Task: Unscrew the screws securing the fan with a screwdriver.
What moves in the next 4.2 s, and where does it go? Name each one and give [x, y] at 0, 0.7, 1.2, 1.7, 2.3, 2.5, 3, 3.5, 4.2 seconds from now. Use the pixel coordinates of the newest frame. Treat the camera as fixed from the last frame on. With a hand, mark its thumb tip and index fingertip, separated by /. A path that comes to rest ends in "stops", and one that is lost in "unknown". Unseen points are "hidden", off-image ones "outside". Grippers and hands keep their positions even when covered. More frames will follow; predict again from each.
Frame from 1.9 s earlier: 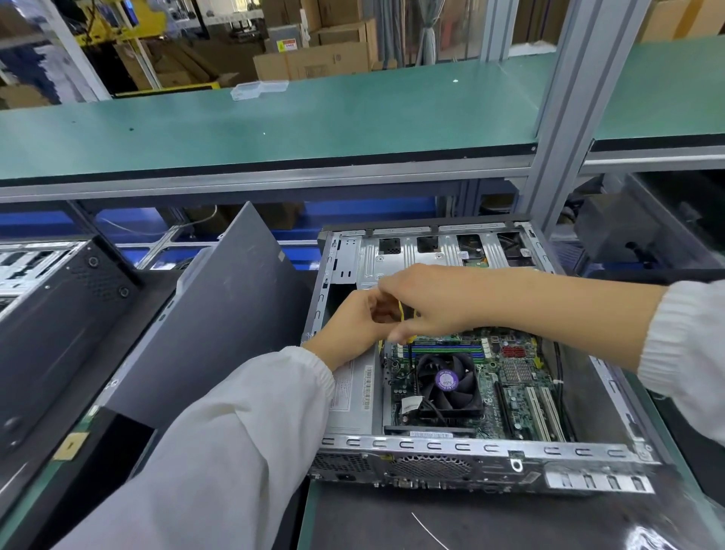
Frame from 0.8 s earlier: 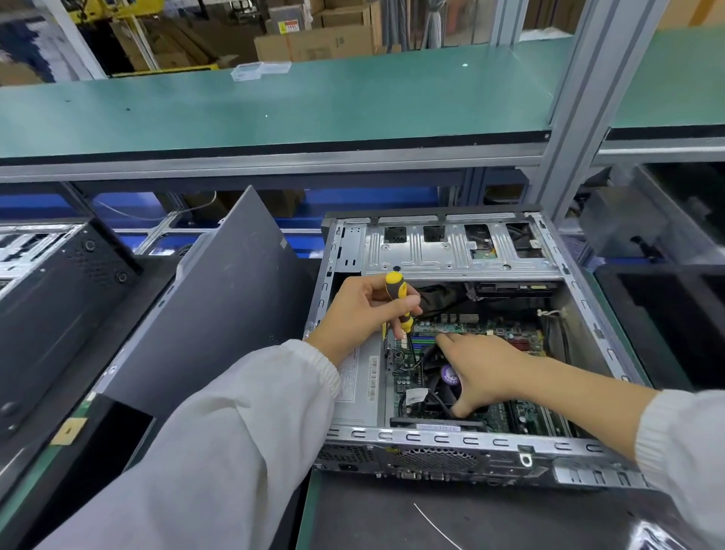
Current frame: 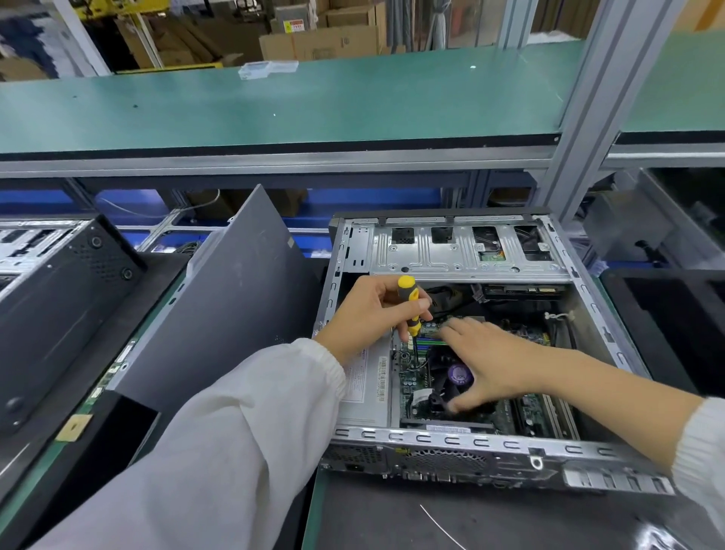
yellow and black screwdriver: [412, 320] [415, 343] [421, 348] [414, 344] [415, 343] [416, 344] [420, 349] [416, 345] [406, 351]
black CPU fan with heatsink: [457, 376] [461, 391] stops
left hand: [423, 300]/[424, 304] [429, 332]/[420, 333] [435, 338]/[425, 336] [424, 325]/[415, 328] [428, 327]/[419, 327] [428, 327]/[421, 326] [434, 337]/[426, 336] [435, 355]/[434, 367] [414, 354]/[412, 335]
right hand: [444, 403]/[435, 340] [474, 421]/[481, 420] [478, 419]/[500, 405] [409, 370]/[419, 364] [411, 368]/[411, 370] [412, 367]/[412, 368] [419, 370]/[417, 370] [386, 330]/[438, 323] [399, 327]/[396, 305]

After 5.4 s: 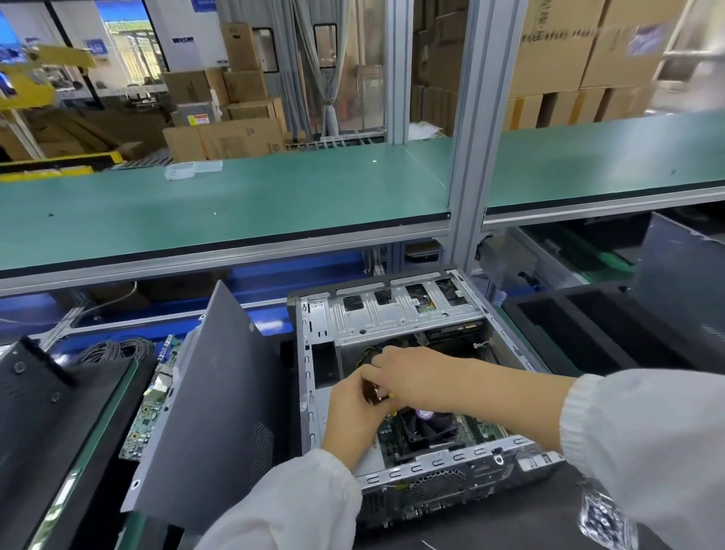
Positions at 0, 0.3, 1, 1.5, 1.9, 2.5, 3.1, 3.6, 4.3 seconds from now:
yellow and black screwdriver: [383, 397] [395, 408] [397, 407] [401, 410] [401, 409] [407, 410] [398, 412] stops
left hand: [402, 404]/[390, 390] [395, 402]/[399, 387] [401, 404]/[395, 377] [404, 404]/[401, 379] [409, 406]/[404, 389] [409, 405]/[401, 393] [405, 405]/[398, 378] [363, 396]/[378, 378] [363, 382]/[374, 370]
right hand: [384, 384]/[370, 371] [380, 377]/[384, 369] [394, 383]/[372, 369] [400, 378]/[394, 372] [402, 381]/[395, 372] [402, 379]/[409, 381] [391, 390]/[378, 380] [398, 405]/[415, 404] [393, 404]/[411, 405]

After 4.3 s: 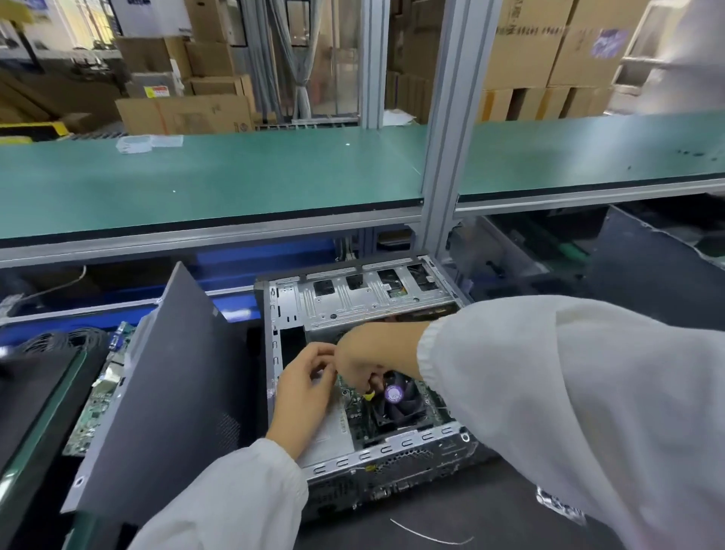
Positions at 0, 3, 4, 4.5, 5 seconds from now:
right hand: [363, 387]/[381, 388] [359, 385]/[371, 375] [358, 377]/[369, 386] [369, 375]/[369, 380] [380, 383]/[382, 380]

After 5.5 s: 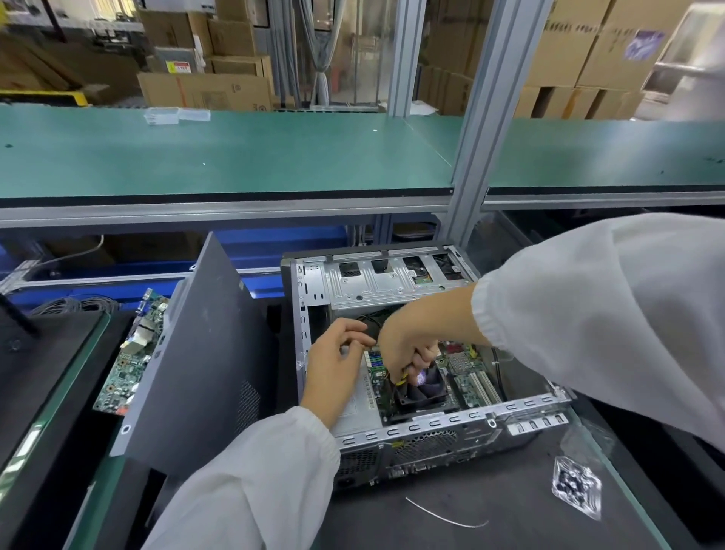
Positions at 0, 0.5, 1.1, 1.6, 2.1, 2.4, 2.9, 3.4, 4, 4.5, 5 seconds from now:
yellow and black screwdriver: hidden [398, 364] [406, 368] [398, 370] [401, 374] [402, 376] [402, 375] [401, 366] [397, 366] [383, 343] [369, 330]
left hand: [356, 342]/[369, 329] [353, 342]/[367, 330] [355, 340]/[367, 328] [354, 341]/[368, 328] [353, 342]/[367, 328] [355, 341]/[369, 328] [356, 341]/[368, 328] [355, 342]/[367, 329] [370, 352]/[378, 329] [405, 351]/[402, 347] [381, 332]/[389, 336]

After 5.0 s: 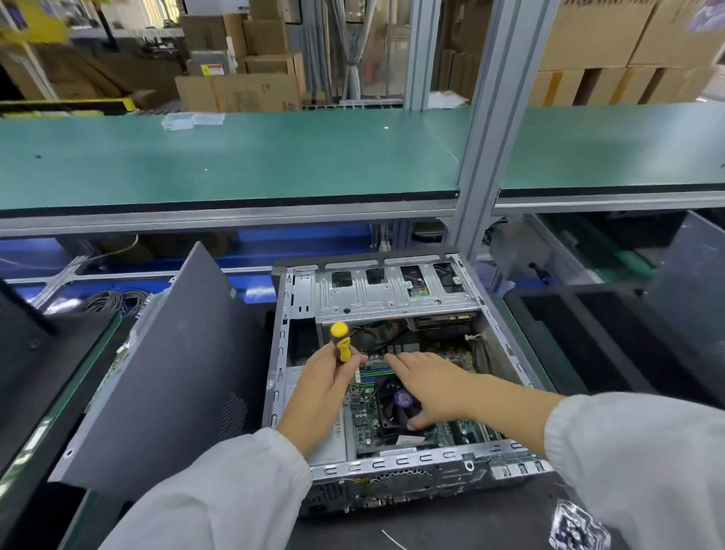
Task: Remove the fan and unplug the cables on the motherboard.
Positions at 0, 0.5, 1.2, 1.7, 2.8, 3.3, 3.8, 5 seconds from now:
yellow and black screwdriver: [343, 352] [343, 349] [353, 308] [555, 345] outside outside [721, 446] [491, 544]
black CPU fan with heatsink: [402, 401] [403, 409] [444, 343] [623, 359] outside [717, 417] [701, 430] outside
left hand: [356, 355]/[365, 359] [357, 351]/[364, 358] [389, 305]/[383, 313] [610, 351]/[574, 358] outside [724, 425]/outside [723, 446]/outside outside/[460, 546]
right hand: [404, 427]/[385, 350] [398, 436]/[391, 376] [427, 334]/[446, 328] [564, 359]/[607, 326] outside [703, 429]/outside [693, 449]/[721, 432] [504, 525]/[494, 516]

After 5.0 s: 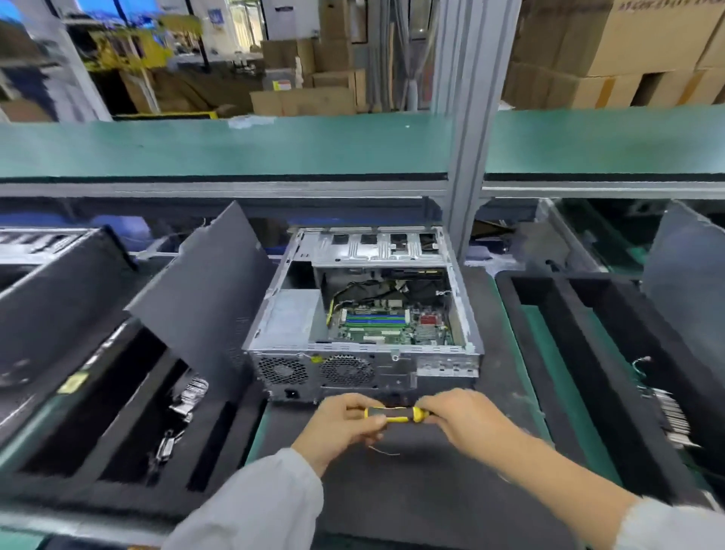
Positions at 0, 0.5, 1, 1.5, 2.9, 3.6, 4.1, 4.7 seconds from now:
yellow and black screwdriver: [406, 415] [368, 420] [363, 420] [367, 406] hidden hidden hidden hidden
green RAM stick: hidden hidden hidden hidden [379, 317] [379, 317] [369, 314] [406, 271]
left hand: [382, 424]/[383, 414] [346, 422]/[348, 408] [341, 410]/[342, 400] [375, 301]/[376, 311] [344, 314]/[341, 330] [344, 313]/[343, 324] [344, 304]/[323, 326] [395, 252]/[396, 255]
right hand: [423, 410]/[420, 407] [387, 420]/[390, 414] [373, 399]/[374, 397] [372, 288]/[372, 296] [413, 306]/[416, 319] [414, 307]/[416, 317] [391, 308]/[386, 308] [413, 282]/[421, 283]

